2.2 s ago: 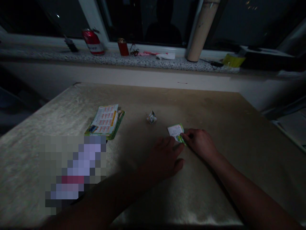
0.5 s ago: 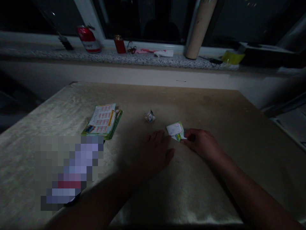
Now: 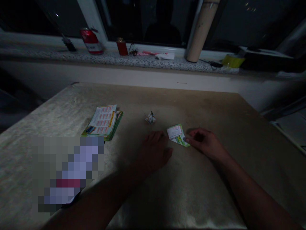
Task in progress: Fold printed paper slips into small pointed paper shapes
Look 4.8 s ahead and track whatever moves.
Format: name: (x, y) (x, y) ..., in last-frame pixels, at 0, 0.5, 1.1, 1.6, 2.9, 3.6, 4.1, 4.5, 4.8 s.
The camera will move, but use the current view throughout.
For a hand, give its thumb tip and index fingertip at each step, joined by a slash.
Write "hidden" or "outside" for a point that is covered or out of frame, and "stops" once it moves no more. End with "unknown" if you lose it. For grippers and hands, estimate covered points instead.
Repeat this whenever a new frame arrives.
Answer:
white and green printed paper slip: (177, 135) (178, 141) (175, 149) (175, 154) (176, 160) stops
left hand: (171, 149)/(169, 139) (170, 142)/(169, 137) (165, 144)/(170, 144) (166, 159)/(170, 156) (167, 161)/(171, 158) (167, 166)/(172, 161) stops
right hand: (186, 140)/(189, 137) (181, 138)/(184, 139) (182, 145)/(177, 145) (181, 159)/(177, 156) (173, 147)/(173, 147) (174, 153)/(174, 148) (178, 141)/(182, 143) (179, 156)/(175, 152) (185, 160)/(175, 159)

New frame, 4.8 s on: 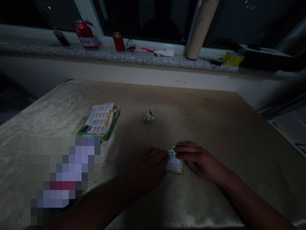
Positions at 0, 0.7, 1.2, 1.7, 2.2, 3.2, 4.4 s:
white and green printed paper slip: (175, 161) (174, 152) (174, 150) (172, 149) (173, 149) (172, 149) (171, 149)
left hand: (165, 166)/(170, 160) (167, 155)/(164, 157) (167, 153)/(164, 155) (167, 152)/(163, 154) (167, 153)/(162, 154) (163, 154)/(160, 155) (163, 155)/(156, 155)
right hand: (185, 159)/(175, 159) (178, 158)/(179, 158) (177, 155)/(181, 157) (178, 153)/(181, 157) (172, 155)/(177, 154) (173, 154)/(181, 157) (179, 155)/(184, 156)

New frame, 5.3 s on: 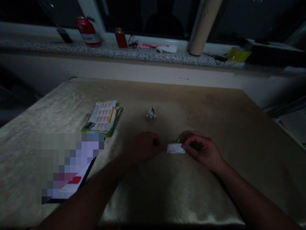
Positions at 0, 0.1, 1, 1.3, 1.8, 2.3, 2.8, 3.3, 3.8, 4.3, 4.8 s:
white and green printed paper slip: (175, 148) (177, 142) (174, 145) (175, 143) (176, 142) (177, 141) (179, 138) stops
left hand: (163, 145)/(158, 146) (161, 139)/(158, 141) (172, 143)/(169, 147) (172, 144)/(169, 146) (169, 147)/(168, 146) (170, 145)/(168, 147) (173, 147)/(171, 146) (179, 164)/(181, 154) stops
right hand: (183, 146)/(185, 147) (184, 148)/(186, 148) (177, 160)/(172, 156) (179, 154)/(176, 154) (181, 148)/(180, 152) (180, 144)/(180, 149) (182, 142)/(183, 147) stops

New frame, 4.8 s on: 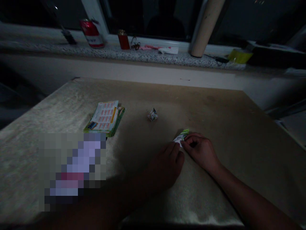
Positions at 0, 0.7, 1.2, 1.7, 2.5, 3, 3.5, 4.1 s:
right hand: (183, 141)/(186, 147) (189, 143)/(183, 141) (188, 145)/(180, 142) stops

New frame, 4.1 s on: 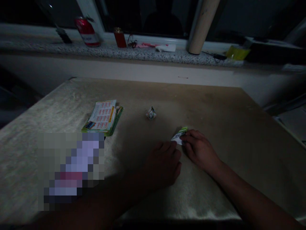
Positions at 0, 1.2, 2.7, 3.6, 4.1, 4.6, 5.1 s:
white and green printed paper slip: (179, 136) (179, 137) (182, 143) (183, 150) (183, 148) (180, 145) (181, 145)
left hand: (181, 164)/(178, 157) (181, 164)/(179, 160) (180, 162)/(178, 158) (180, 157)/(178, 150) (181, 159)/(180, 149) (172, 148)/(177, 144) (173, 152)/(179, 147)
right hand: (186, 142)/(179, 140) (181, 142)/(179, 140) (185, 138)/(181, 135) (186, 140)/(186, 140) (186, 139)/(187, 139) (182, 144)/(179, 138) (176, 135)/(179, 135)

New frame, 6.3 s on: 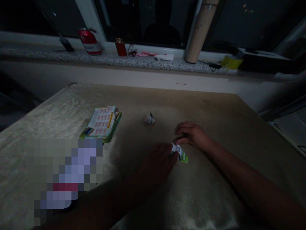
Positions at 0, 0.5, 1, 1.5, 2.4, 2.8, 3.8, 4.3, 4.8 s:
left hand: (172, 161)/(178, 154) (172, 160)/(177, 155) (170, 160)/(176, 156) (170, 160)/(176, 156) (174, 164)/(178, 158) (171, 164)/(175, 157) (167, 162)/(172, 158) (173, 143)/(167, 135) (167, 149)/(160, 142)
right hand: (176, 146)/(177, 137) (176, 148)/(176, 138) (181, 151)/(178, 141) (187, 154)/(180, 142) (176, 141)/(175, 136) (173, 143)/(174, 137) (174, 152)/(173, 143) stops

